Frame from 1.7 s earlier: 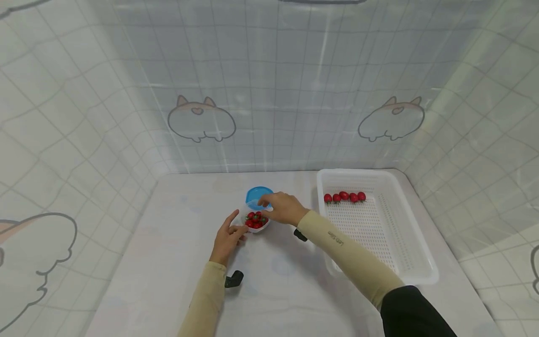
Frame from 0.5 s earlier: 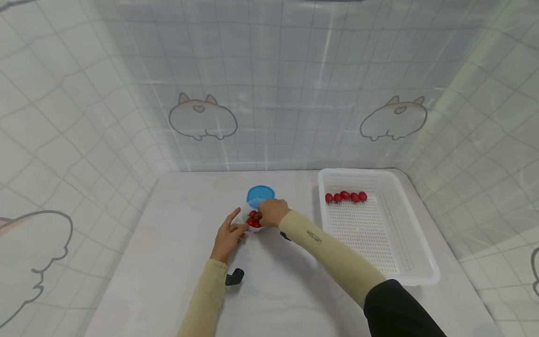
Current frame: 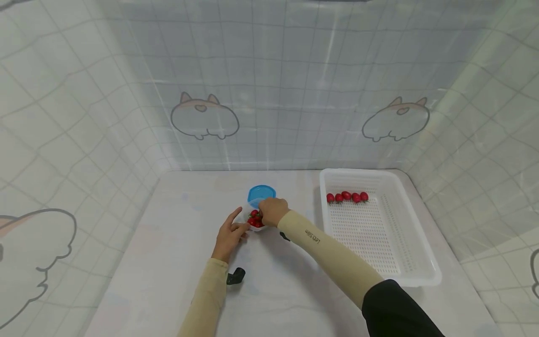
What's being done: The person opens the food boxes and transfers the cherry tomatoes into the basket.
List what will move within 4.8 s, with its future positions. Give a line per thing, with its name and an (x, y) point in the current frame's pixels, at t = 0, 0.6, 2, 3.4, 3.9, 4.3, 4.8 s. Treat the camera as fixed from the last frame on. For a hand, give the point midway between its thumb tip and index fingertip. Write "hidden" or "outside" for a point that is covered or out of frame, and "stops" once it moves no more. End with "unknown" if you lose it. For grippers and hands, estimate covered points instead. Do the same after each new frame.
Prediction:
red cherry tomato: hidden (260, 216) (282, 183) (335, 171) (351, 174) (365, 181) (372, 192)
right hand: (256, 220) (255, 219) (273, 186) (329, 173) (345, 175) (360, 182) (366, 193)

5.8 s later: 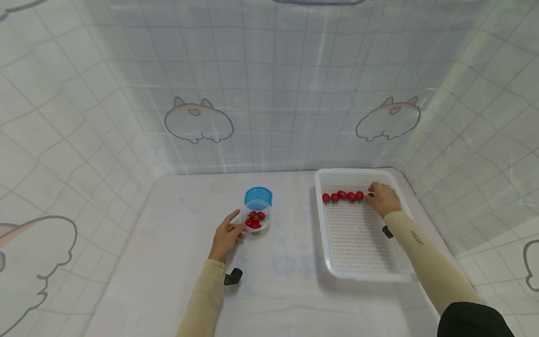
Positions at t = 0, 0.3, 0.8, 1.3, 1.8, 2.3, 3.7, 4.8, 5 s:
right hand: (363, 196) (356, 186) (324, 176) (290, 183) (264, 196) (249, 211) (247, 221) stops

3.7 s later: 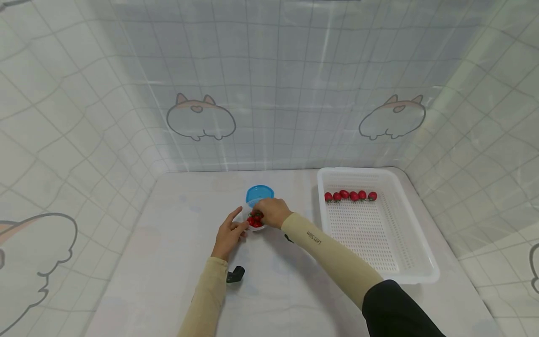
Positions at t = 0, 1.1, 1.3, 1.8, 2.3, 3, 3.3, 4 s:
red cherry tomato: (257, 217) (256, 217) (256, 216) (256, 213) (259, 207) (278, 191) (288, 185) (315, 178)
right hand: (248, 219) (248, 219) (248, 218) (249, 215) (252, 208) (270, 194) (280, 186) (308, 180)

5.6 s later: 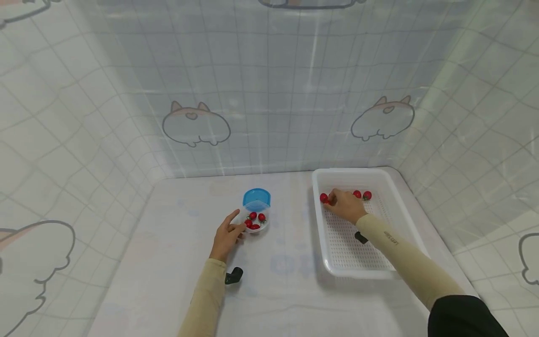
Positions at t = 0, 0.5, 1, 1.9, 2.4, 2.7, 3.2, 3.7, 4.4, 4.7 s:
right hand: (321, 206) (320, 209) (320, 208) (310, 180) (287, 182) (276, 187) (260, 198) (252, 209) (249, 218) (250, 220)

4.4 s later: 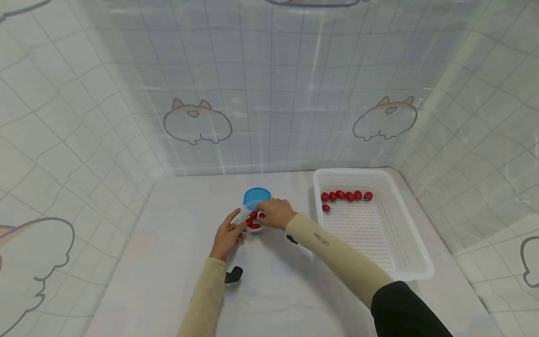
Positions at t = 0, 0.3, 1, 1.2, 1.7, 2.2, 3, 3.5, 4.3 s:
red cherry tomato: (262, 216) (261, 216) (260, 216) (260, 216) (260, 216) (260, 215) (263, 208) (272, 198) (303, 180)
right hand: (249, 218) (250, 219) (251, 222) (251, 221) (252, 222) (252, 222) (251, 213) (262, 201) (295, 182)

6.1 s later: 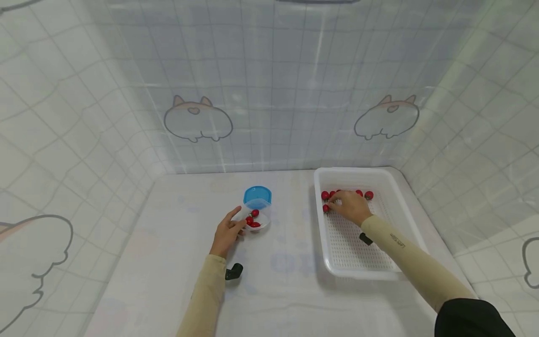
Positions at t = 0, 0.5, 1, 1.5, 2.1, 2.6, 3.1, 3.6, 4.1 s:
right hand: (323, 205) (319, 190) (307, 183) (295, 181) (278, 184) (265, 188) (254, 199) (246, 209) (246, 214)

